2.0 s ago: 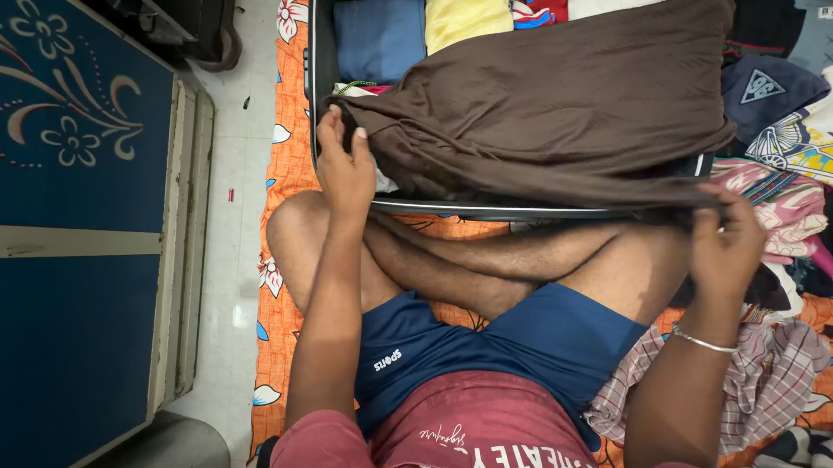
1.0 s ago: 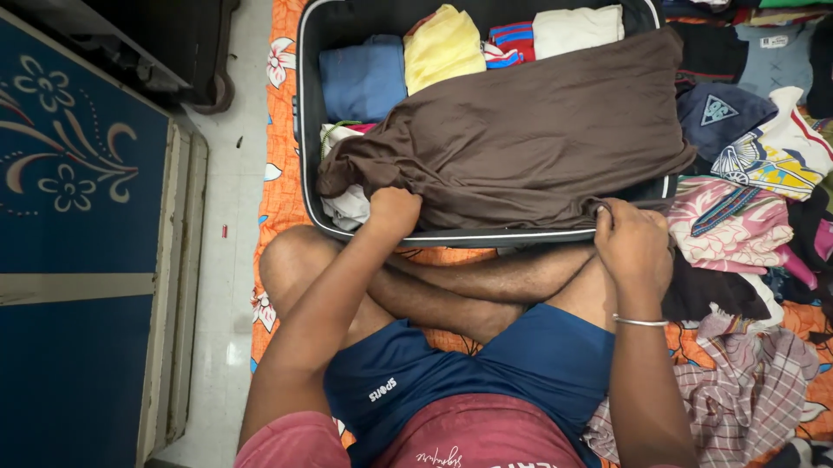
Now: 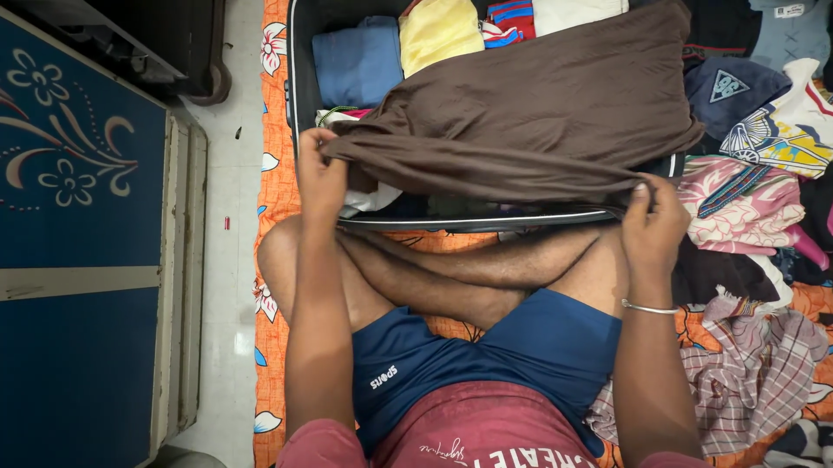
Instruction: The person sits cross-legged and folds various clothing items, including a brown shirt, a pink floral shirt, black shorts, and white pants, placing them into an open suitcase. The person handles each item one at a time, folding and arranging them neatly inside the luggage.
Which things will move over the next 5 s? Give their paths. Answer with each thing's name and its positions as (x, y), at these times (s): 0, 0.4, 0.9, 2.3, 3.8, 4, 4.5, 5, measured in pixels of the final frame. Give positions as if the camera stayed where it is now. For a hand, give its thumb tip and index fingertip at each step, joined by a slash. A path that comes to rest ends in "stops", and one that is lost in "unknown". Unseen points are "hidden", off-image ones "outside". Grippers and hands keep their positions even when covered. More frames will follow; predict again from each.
left hand: (347, 141)/(334, 131) (347, 215)/(327, 194) (326, 206)/(318, 192) (372, 177)/(352, 174) (408, 168)/(396, 160) (383, 153)/(370, 142) (419, 181)/(412, 151) (365, 160)/(359, 148)
right hand: (641, 186)/(642, 178) (716, 184)/(716, 185) (744, 192)/(738, 198) (647, 141)/(653, 151) (449, 168)/(445, 157) (446, 184)/(432, 168) (445, 182)/(441, 177) (424, 200)/(432, 188)

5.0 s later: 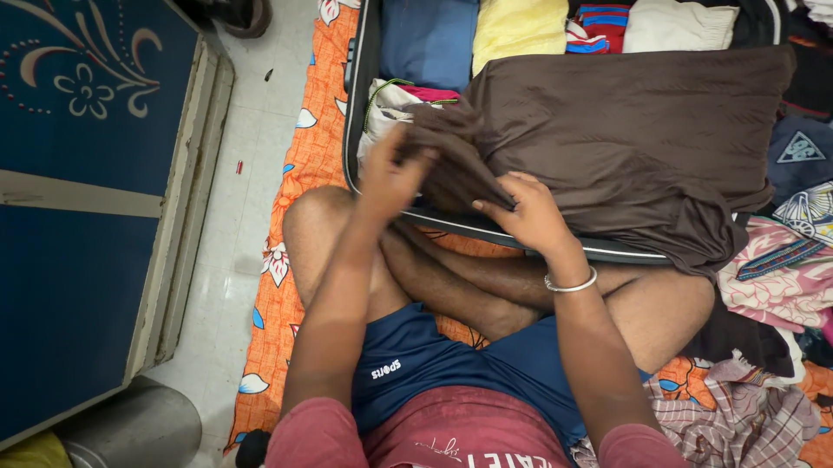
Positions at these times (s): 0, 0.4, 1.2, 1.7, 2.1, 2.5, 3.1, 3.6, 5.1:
brown garment: (612, 149) (532, 140) (555, 157) (523, 129) (519, 130) (515, 126) (498, 137) (416, 214) (495, 146)
left hand: (433, 151)/(427, 137) (303, 114)/(302, 107) (287, 116)/(288, 111) (286, 116)/(286, 112) (287, 116)/(288, 111) (290, 115)/(290, 107) (258, 141)/(249, 120) (74, 257)/(56, 215) (240, 118)/(239, 111)
right hand: (479, 205)/(490, 194) (632, 229)/(634, 199) unknown

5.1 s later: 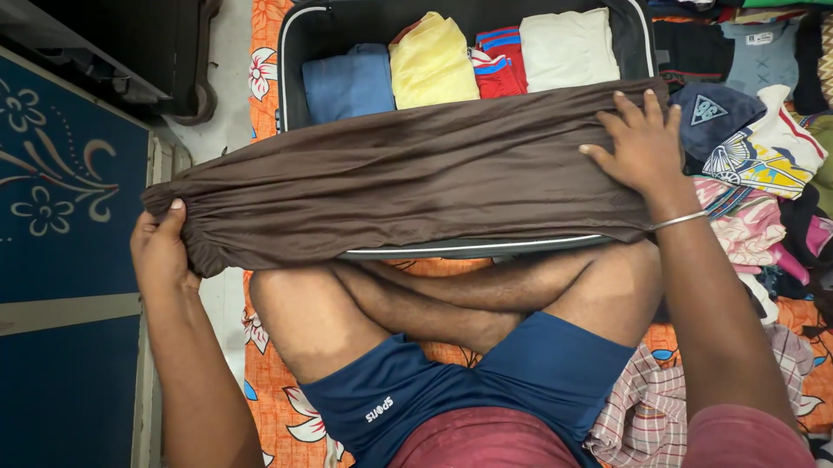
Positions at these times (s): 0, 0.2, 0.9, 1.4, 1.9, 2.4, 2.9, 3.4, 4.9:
brown garment: (423, 175) (421, 183) (422, 185) (435, 184) (441, 180) (445, 185) (446, 179) (434, 177) (526, 172)
left hand: (178, 204)/(177, 197) (182, 205)/(179, 199) (186, 202)/(182, 186) (206, 177)/(209, 156) (206, 181)/(208, 163) (207, 193)/(212, 176) (218, 193)/(219, 174) (185, 203)/(187, 189) (367, 181)/(340, 167)
right hand: (587, 149)/(606, 114) (570, 155)/(590, 114) (621, 159)/(650, 130) (686, 179)/(652, 177) (693, 167)/(683, 160) (700, 183)/(713, 165) (638, 122)/(662, 88) (637, 92)/(646, 87) (462, 172)/(459, 148)

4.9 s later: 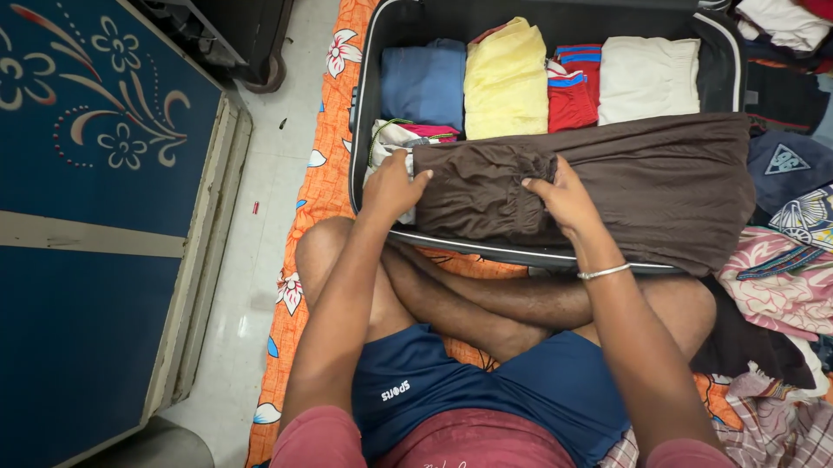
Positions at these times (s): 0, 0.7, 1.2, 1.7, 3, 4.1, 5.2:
brown garment: (592, 192) (591, 195) (603, 186) (619, 192) (631, 189) (603, 185) (544, 178)
left hand: (428, 173)/(404, 155) (437, 167)/(424, 164) (465, 113)/(449, 111) (549, 148)/(546, 151) (535, 166)/(528, 152) (527, 170)/(515, 160) (490, 155)/(478, 135)
right hand: (525, 181)/(526, 157) (515, 199)/(527, 169) (516, 192)/(527, 165) (544, 167)/(550, 166) (524, 188)/(577, 148) (551, 178)/(550, 150) (599, 168)/(632, 143)

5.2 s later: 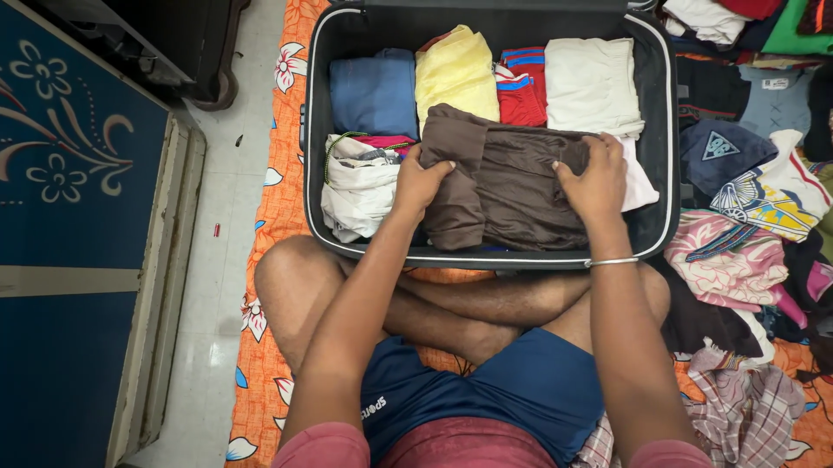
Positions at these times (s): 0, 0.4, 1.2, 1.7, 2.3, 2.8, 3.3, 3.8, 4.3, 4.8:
brown garment: (505, 182) (513, 181) (528, 183) (535, 183) (541, 187) (550, 190) (536, 187) (500, 193) (534, 185) (598, 300)
left hand: (451, 163)/(438, 145) (452, 165)/(432, 145) (470, 159)/(480, 166) (492, 193)/(477, 186) (489, 190)/(478, 188) (488, 192)/(476, 187) (490, 186)/(481, 178) (485, 171)/(486, 152) (495, 179)/(493, 152) (572, 272)/(565, 243)
right hand: (555, 169)/(582, 143) (613, 149)/(616, 141) (479, 188)/(521, 150) (524, 193)/(559, 168) (547, 202)/(573, 170) (493, 218)/(533, 159) (550, 198)/(559, 159) (530, 196)/(520, 175) (540, 261)/(552, 215) (585, 309)/(579, 275)

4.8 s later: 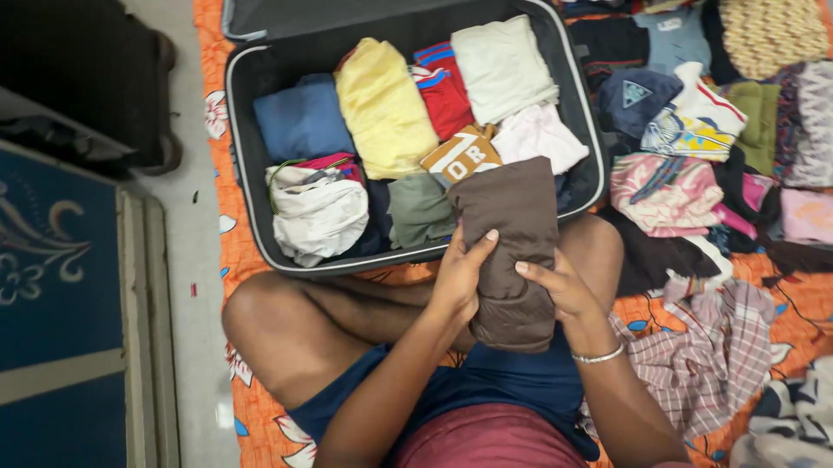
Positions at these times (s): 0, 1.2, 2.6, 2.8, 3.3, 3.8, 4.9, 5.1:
brown garment: (512, 251) (483, 81) (494, 79) stops
pink floral garment: (664, 195) (664, 195) (664, 195) (660, 178) (651, 189) (451, 198) (425, 238) (418, 240)
left hand: (492, 234)/(485, 211) (367, 229)/(359, 210) (377, 236)/(367, 216) (377, 236)/(367, 217) (407, 236)/(396, 215) (423, 223)/(427, 213) (456, 272)/(422, 226) (427, 258)/(416, 227)
right hand: (520, 266)/(511, 238) (459, 96)/(455, 55) (582, 169)/(584, 157) (630, 203)/(641, 190) (743, 186)/(731, 184) (495, 233)/(499, 189) (481, 249)/(443, 223) (455, 281)/(427, 245)

